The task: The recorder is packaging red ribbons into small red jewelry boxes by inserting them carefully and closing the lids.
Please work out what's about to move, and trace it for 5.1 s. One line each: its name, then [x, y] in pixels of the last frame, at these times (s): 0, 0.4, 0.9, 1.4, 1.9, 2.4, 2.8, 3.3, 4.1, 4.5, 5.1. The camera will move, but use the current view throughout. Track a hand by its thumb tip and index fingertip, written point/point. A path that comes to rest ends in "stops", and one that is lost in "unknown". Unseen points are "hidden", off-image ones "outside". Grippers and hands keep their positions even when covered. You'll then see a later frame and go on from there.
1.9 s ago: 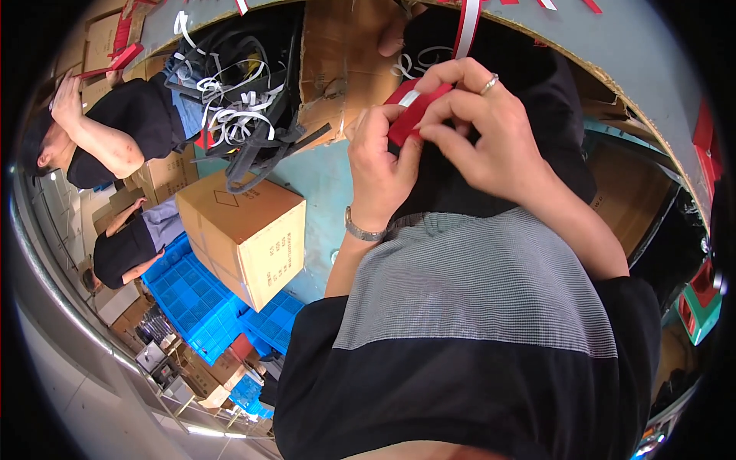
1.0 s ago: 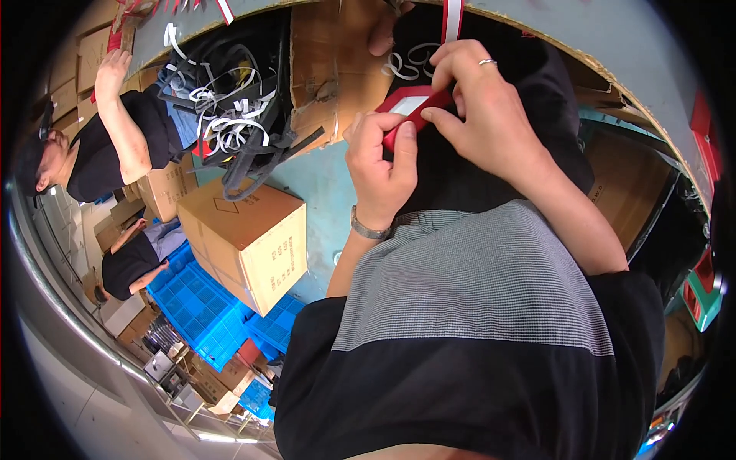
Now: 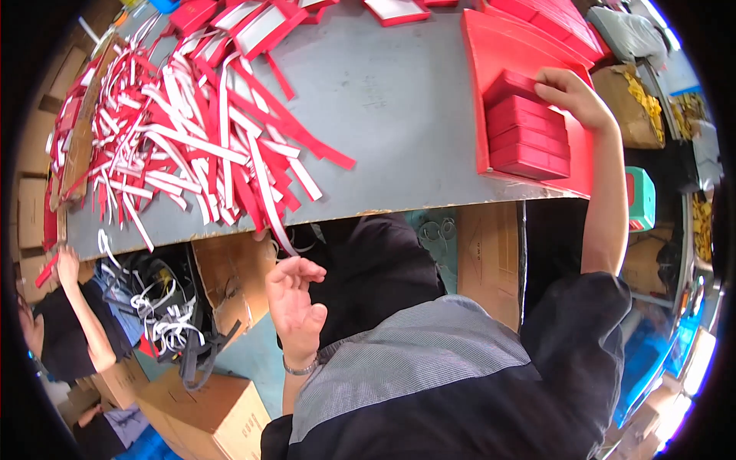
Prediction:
red jewelry box lid: [514, 87] [509, 90] [501, 94] stops
red adhesive ribbon strip: hidden hidden [245, 278] [266, 290] [273, 301] [272, 295] [274, 294] [278, 299] [240, 347] [309, 262] [307, 279]
white ribbon backing strip: hidden hidden hidden [301, 328] [303, 319] [288, 306] [295, 291] [304, 274] hidden hidden hidden
left hand: [323, 306]/[295, 258] [332, 280]/[320, 260] [305, 321]/[252, 305] [315, 330]/[314, 323] [294, 317]/[292, 315] [290, 311]/[290, 307] [294, 311]/[293, 306] [260, 320]/[262, 313] [229, 356]/[229, 351] [280, 269]/[285, 264] [263, 40]/[255, 35]
right hand: [534, 88]/[538, 96] [471, 110]/[465, 87] [323, 330]/[318, 323] [294, 321]/[292, 321] [300, 312]/[286, 299] [301, 306]/[294, 300] [303, 307]/[297, 300] [314, 258]/[314, 261] [299, 343]/[280, 316] [302, 282]/[309, 255] [325, 274]/[318, 264]

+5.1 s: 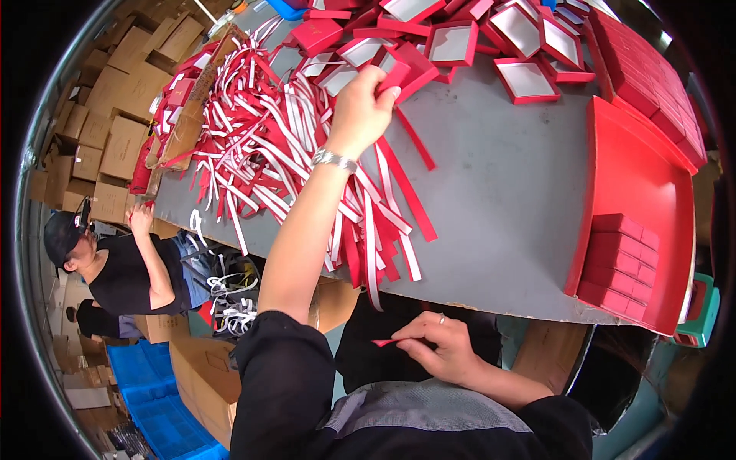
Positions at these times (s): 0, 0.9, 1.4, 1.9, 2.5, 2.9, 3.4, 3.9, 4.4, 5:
red adhesive ribbon strip: [384, 343] [336, 323] [336, 341] [363, 347] [361, 346] [364, 340] [342, 342] [338, 348] [338, 347] [329, 344]
red jewelry box lid with gold lettering: [389, 71] [304, 336] [339, 355] [350, 359] [350, 358] [352, 354] [331, 344] [332, 351] [332, 349] [311, 362]
left hand: [397, 92]/[388, 83] [309, 351]/[308, 331] [344, 363]/[345, 350] [348, 362]/[360, 346] [347, 361]/[360, 345] [352, 354]/[362, 345] [336, 352]/[335, 343] [331, 360]/[332, 352] [332, 358]/[333, 349] [297, 378]/[302, 370]
right hand: [401, 343]/[399, 335] [326, 351]/[328, 312] [338, 339]/[351, 338] [357, 351]/[371, 344] [355, 350]/[372, 340] [359, 346]/[372, 340] [347, 341]/[352, 335] [342, 342]/[351, 333] [339, 343]/[345, 334] [344, 346]/[355, 330]

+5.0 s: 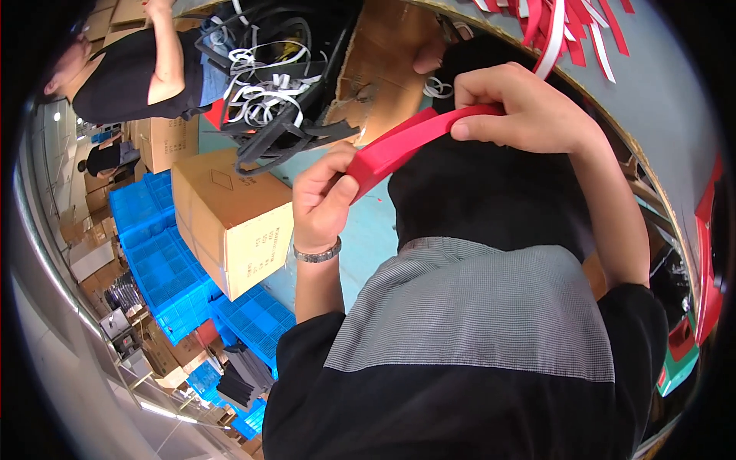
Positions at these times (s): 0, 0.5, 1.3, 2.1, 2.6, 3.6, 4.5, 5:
red adhesive ribbon strip: [431, 129] [432, 139] [433, 154] [498, 130] [515, 143] [471, 117] [460, 140] [456, 142]
red jewelry box lid with gold lettering: [391, 152] [393, 160] [427, 150] [492, 115] [496, 121] [450, 113] [420, 144] [418, 148]
left hand: [354, 181]/[364, 168] [333, 199]/[357, 186] [284, 158]/[345, 160] outside unknown
right hand: [457, 138]/[474, 120] [457, 110]/[485, 123] [513, 140]/[483, 149] [552, 89]/[532, 120] [570, 97]/[537, 124] [480, 103]/[468, 104] [508, 123]/[523, 129] [495, 127]/[502, 132]

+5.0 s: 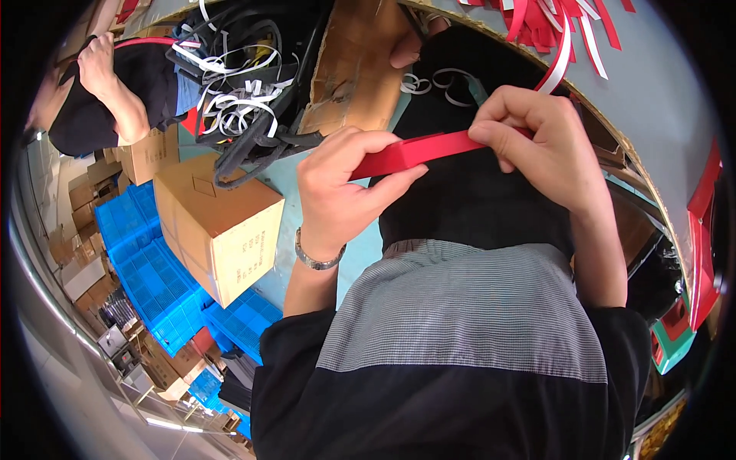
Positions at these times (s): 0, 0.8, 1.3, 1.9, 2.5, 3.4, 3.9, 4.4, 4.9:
red adhesive ribbon strip: [437, 147] [400, 160] [400, 166] [393, 160] [427, 145] [419, 149] [420, 166] [437, 148] [430, 172]
red jewelry box lid with gold lettering: [397, 155] [383, 162] [391, 166] [390, 152] [402, 140] [408, 149] [430, 160] [417, 158] [429, 170]
left hand: [412, 169]/[395, 144] [393, 183]/[359, 159] [379, 192]/[350, 162] [370, 158]/[369, 148] [382, 158]/[371, 156] [363, 159]/[369, 163] [431, 177]/[423, 168] [415, 177]/[402, 175] [405, 172]/[403, 181]
right hand: [478, 130]/[486, 134] [457, 150]/[455, 149] [451, 152]/[451, 146] [428, 157]/[430, 153] [469, 128]/[472, 130] [457, 128]/[465, 126] [441, 158]/[445, 152] [460, 131]/[456, 123] [448, 140]/[449, 152]

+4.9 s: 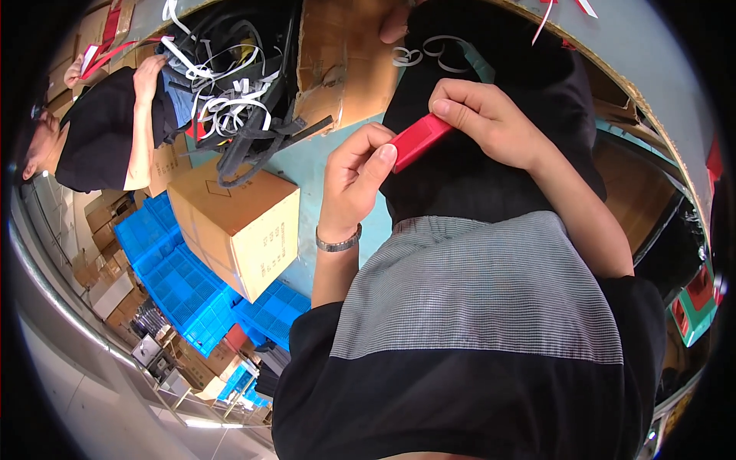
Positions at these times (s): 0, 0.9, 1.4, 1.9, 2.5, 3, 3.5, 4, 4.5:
red jewelry box lid with gold lettering: [419, 140] [387, 159] hidden hidden hidden hidden hidden hidden hidden
red adhesive ribbon strip: hidden hidden hidden hidden hidden hidden [514, 49] [511, 92] [504, 76]
white ribbon backing strip: hidden hidden hidden hidden hidden hidden [520, 50] [514, 92] [506, 76]
left hand: [392, 145]/[393, 155] [413, 140]/[400, 161] [458, 106]/[479, 89] [414, 91]/[448, 105] [452, 102]/[474, 121] [448, 98]/[453, 96] [387, 147]/[390, 137] [398, 141]/[405, 139] [404, 135]/[403, 126]
right hand: [433, 106]/[439, 119] [425, 154]/[428, 147] unknown

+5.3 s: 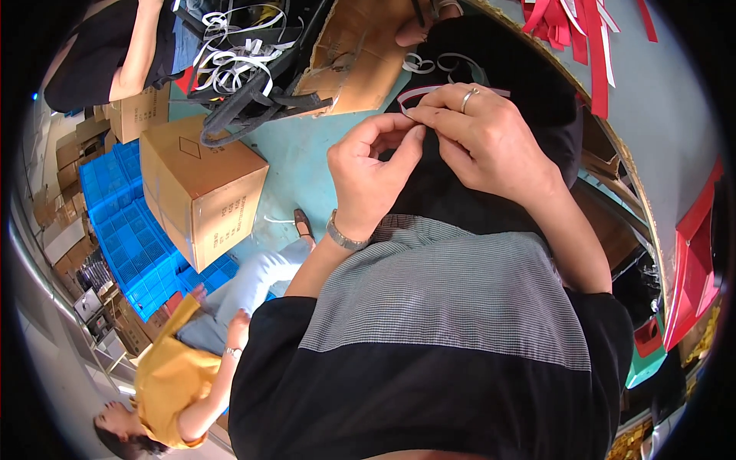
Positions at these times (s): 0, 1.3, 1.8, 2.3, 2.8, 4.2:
red adhesive ribbon strip: [443, 90] [221, 146] [161, 247] [448, 74] hidden [439, 91]
white ribbon backing strip: [431, 91] [410, 68] [418, 67] hidden hidden hidden
left hand: [417, 131]/[413, 122] [128, 249]/[123, 242] [125, 277]/[122, 267] outside/[416, 9] unknown
right hand: [444, 132]/[427, 115] [489, 54]/[491, 64] [451, 67]/[462, 67] [436, 95]/[449, 84] [480, 125]/[489, 117] [421, 69]/[434, 80]

